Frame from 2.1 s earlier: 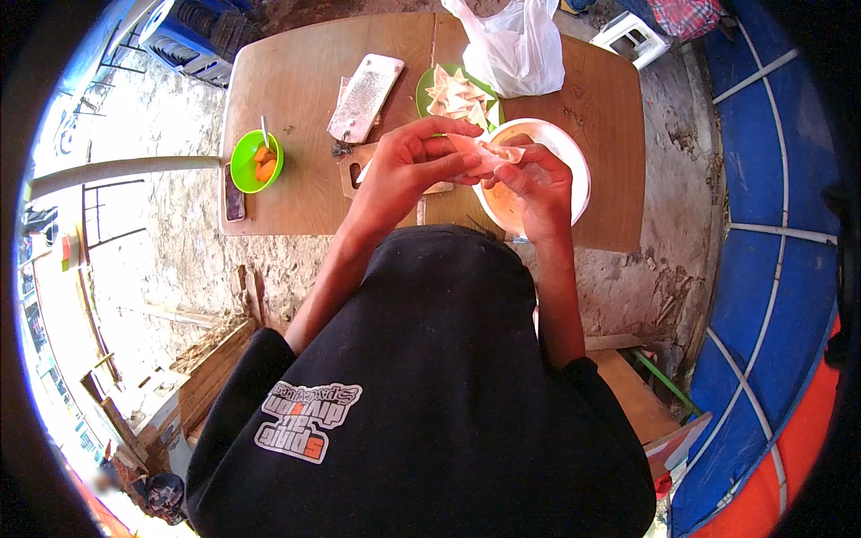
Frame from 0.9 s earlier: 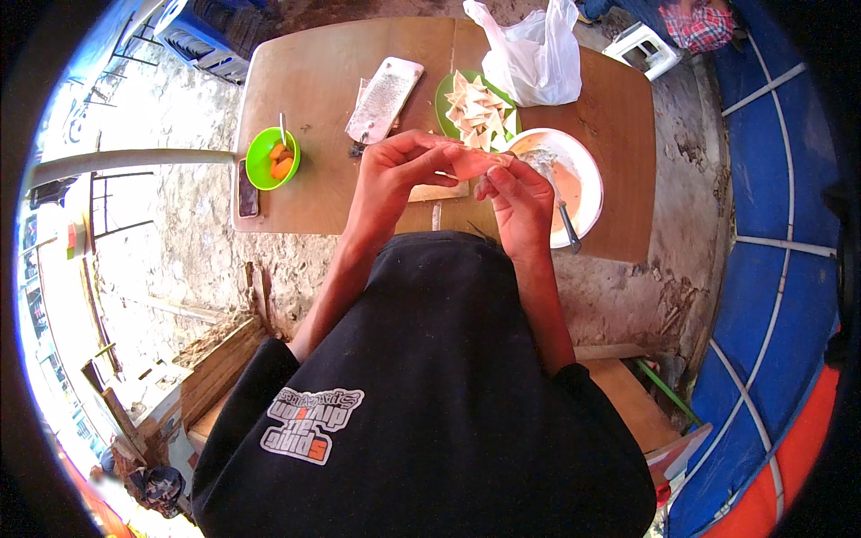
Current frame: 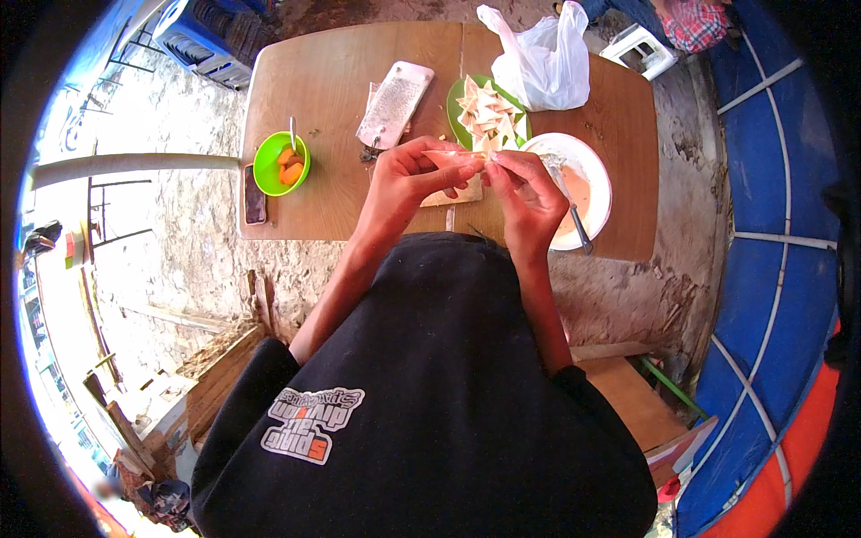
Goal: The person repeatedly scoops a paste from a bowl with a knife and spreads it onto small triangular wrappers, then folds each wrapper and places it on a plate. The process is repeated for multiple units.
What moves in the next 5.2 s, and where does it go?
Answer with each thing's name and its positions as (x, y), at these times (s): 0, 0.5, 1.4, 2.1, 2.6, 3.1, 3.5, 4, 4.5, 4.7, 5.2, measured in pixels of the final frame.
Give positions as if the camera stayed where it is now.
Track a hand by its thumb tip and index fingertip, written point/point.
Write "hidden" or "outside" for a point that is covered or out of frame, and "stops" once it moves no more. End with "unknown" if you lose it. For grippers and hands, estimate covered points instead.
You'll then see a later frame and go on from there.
black-handled knife: (572, 208) (572, 208) (572, 208) (572, 208) (568, 198) (570, 198) (566, 198) (572, 199) (583, 204) (581, 205) (594, 216)
folded triangular wrapper: (464, 159) (464, 155) (465, 153) (486, 130) hidden hidden hidden hidden hidden hidden hidden
thin triangular wrapper: hidden hidden (403, 174) (403, 174) (409, 172) (419, 158) (506, 151) (502, 157) (544, 164) (553, 169) (550, 157)
left hand: (466, 169)/(467, 158) (463, 164)/(468, 155) (375, 152)/(382, 156) (378, 174)/(378, 178) (411, 184)/(390, 171) (423, 167)/(412, 170) (505, 154)/(505, 157) (498, 156)/(497, 157) (536, 150)/(546, 153) (548, 151)/(559, 155) (534, 144)/(549, 144)
right hand: (492, 168)/(495, 151) (483, 171)/(484, 151) (475, 160)/(472, 155) (481, 123)/(481, 128) (566, 209)/(568, 208) (572, 213)/(575, 216) (563, 204)/(566, 208) (569, 212)/(569, 211) (585, 231)/(583, 216) (581, 229)/(585, 208) (593, 239)/(592, 222)

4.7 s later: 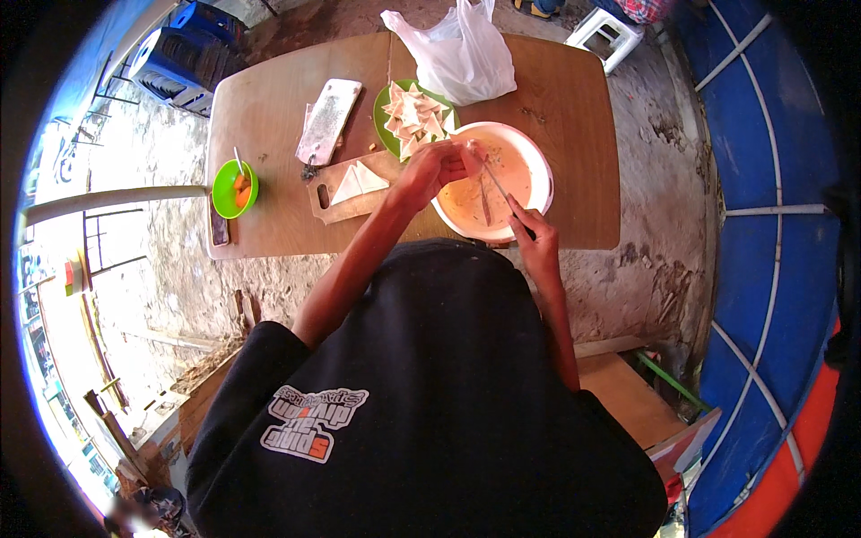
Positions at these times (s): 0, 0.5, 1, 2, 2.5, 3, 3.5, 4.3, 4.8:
black-handled knife: (503, 192) (522, 202) (517, 191) (516, 179) (519, 183) (499, 194) (499, 208) (504, 197) (515, 199)
thin triangular wrapper: (468, 159) (462, 148) (458, 148) (468, 157) (468, 155) (464, 149) (453, 135) (442, 164) (444, 160)
left hand: (458, 141)/(477, 144) (442, 136)/(463, 135) (442, 136)/(474, 133) (454, 139)/(478, 132) (451, 138)/(470, 130) (444, 144)/(456, 142) (432, 131)/(447, 126) (427, 157)/(437, 157) (427, 154)/(439, 155)
right hand: (511, 219)/(513, 195) (525, 228)/(525, 210) (522, 217)/(515, 202) (518, 212)/(515, 194) (525, 213)/(520, 193) (512, 228)/(512, 207) (518, 232)/(508, 225) (499, 196)/(504, 196) (516, 211)/(514, 209)

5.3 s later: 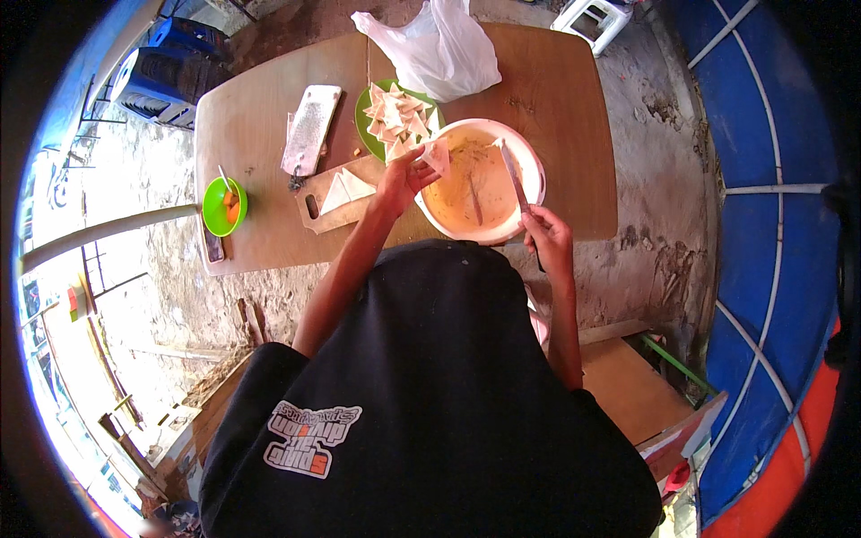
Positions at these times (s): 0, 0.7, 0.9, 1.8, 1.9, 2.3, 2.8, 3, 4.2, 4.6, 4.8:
black-handled knife: (519, 196) (511, 198) (513, 195) (514, 187) (507, 184) (501, 175) (507, 168) (512, 167) (479, 198) (474, 199) (486, 188)
thin triangular wrapper: (437, 155) (434, 162) (435, 158) (434, 137) (441, 140) (450, 155) (451, 155) (451, 152) (447, 143) (450, 141) (448, 135)
left hand: (419, 146)/(433, 147) (418, 153)/(431, 152) (416, 151)/(431, 151) (409, 130)/(432, 126) (415, 132)/(439, 128) (422, 136)/(451, 139) (422, 138)/(453, 138) (421, 140)/(449, 138) (428, 142)/(444, 133) stops
right hand: (525, 216)/(522, 210) (518, 213)/(518, 208) (520, 209)/(515, 203) (533, 206)/(536, 188) (530, 203)/(533, 186) (524, 193)/(527, 175) (528, 189)/(532, 172) (530, 187)/(535, 169) (489, 220)/(486, 200) (486, 219)/(480, 201) (500, 213)/(491, 198)

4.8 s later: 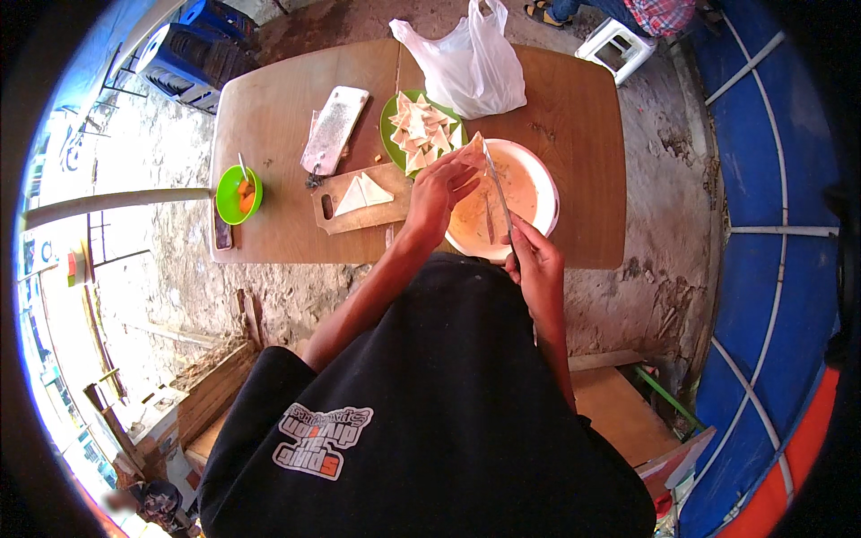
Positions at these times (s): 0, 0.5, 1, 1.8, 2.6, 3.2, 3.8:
black-handled knife: (504, 208) (506, 199) (524, 223) (503, 235) (528, 232) (521, 209) (528, 208)
thin triangular wrapper: (472, 152) (471, 151) (443, 137) (446, 157) (437, 152) (448, 153) (450, 151)
left hand: (457, 159)/(471, 150) (453, 161)/(471, 151) (417, 144)/(432, 134) (419, 159)/(432, 156) (408, 146)/(432, 146) (418, 147)/(442, 145) (421, 148)/(442, 144)
right hand: (515, 234)/(508, 218) (520, 230)/(520, 210) (528, 241)/(529, 228) (507, 238)/(502, 239) (540, 244)/(533, 237) (538, 230)/(531, 216) (543, 225)/(540, 209)

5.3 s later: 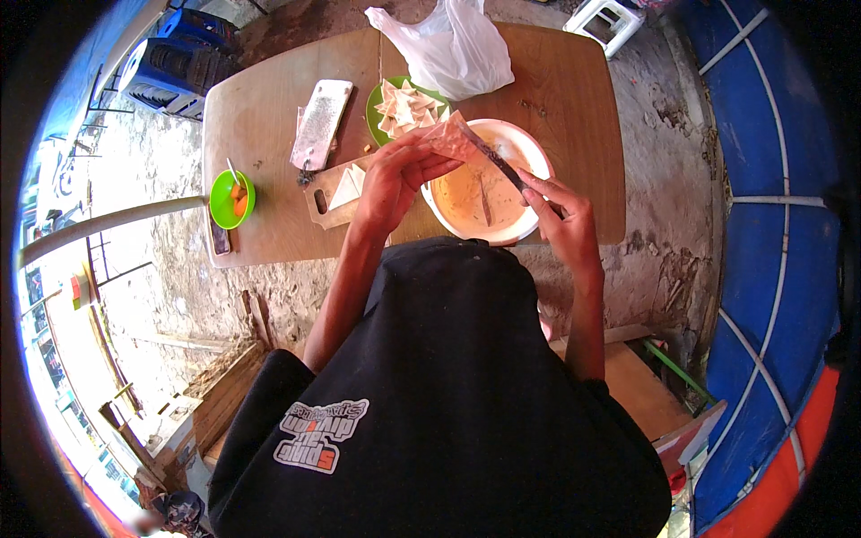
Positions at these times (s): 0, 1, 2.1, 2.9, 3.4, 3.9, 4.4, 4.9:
black-handled knife: (511, 175) (509, 160) (481, 170) (462, 184) (506, 171) (497, 214) (482, 226) (505, 210)
thin triangular wrapper: (452, 139) (446, 135) (440, 126) (446, 119) (436, 124) (404, 121) (404, 127) (402, 131)
left hand: (420, 144)/(442, 129) (418, 145)/(438, 128) (421, 137)/(443, 120) (419, 136)/(447, 116) (398, 138)/(424, 133) (365, 138)/(395, 117) (365, 143)/(393, 121) (361, 144)/(393, 123)
right hand: (530, 192)/(523, 169) (531, 186)/(525, 165) (503, 195)/(497, 172) (483, 211)/(472, 191) (522, 194)/(521, 177) (502, 214)/(502, 214) (491, 229)/(488, 225) (517, 216)/(506, 206)

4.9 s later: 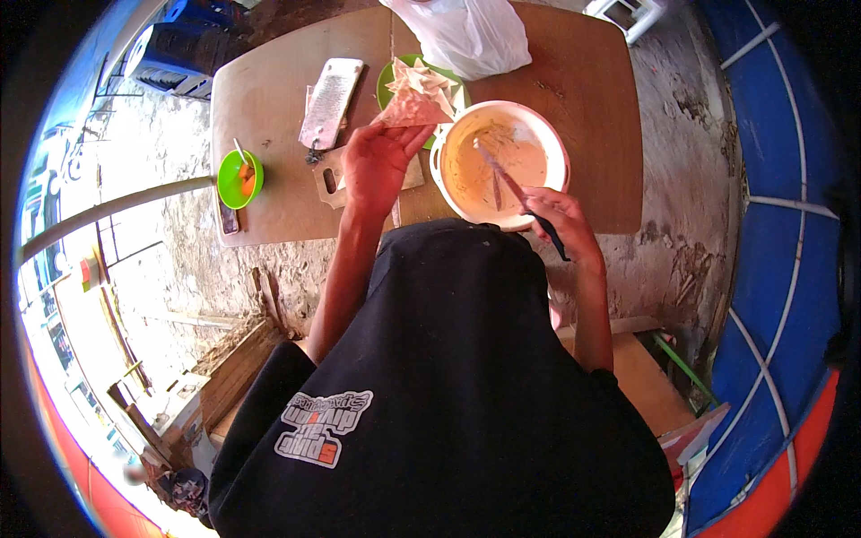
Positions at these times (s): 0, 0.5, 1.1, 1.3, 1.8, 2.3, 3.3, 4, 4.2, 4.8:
black-handled knife: (518, 195) (507, 155) (535, 191) (528, 187) (501, 175) (522, 177) (539, 223) hidden hidden hidden
thin triangular wrapper: (412, 110) (423, 110) (414, 112) (410, 118) (416, 120) (407, 112) (460, 167) (462, 173) (459, 174) (467, 171)
left hand: (369, 124)/(402, 102) (387, 121)/(425, 103) (379, 121)/(411, 103) (373, 126)/(403, 109) (381, 132)/(409, 123) (366, 129)/(394, 113) (411, 143)/(451, 146) (429, 153)/(458, 163) (438, 147)/(471, 168) (450, 174)/(470, 160)
right hand: (530, 202)/(520, 191) (530, 180)/(525, 161) (547, 199)/(548, 192) (537, 194)/(538, 184) (519, 191)/(517, 166) (540, 198)/(540, 176) (484, 187)/(477, 149) (472, 186)/(470, 156) (469, 181)/(472, 157) (487, 183)/(477, 153)

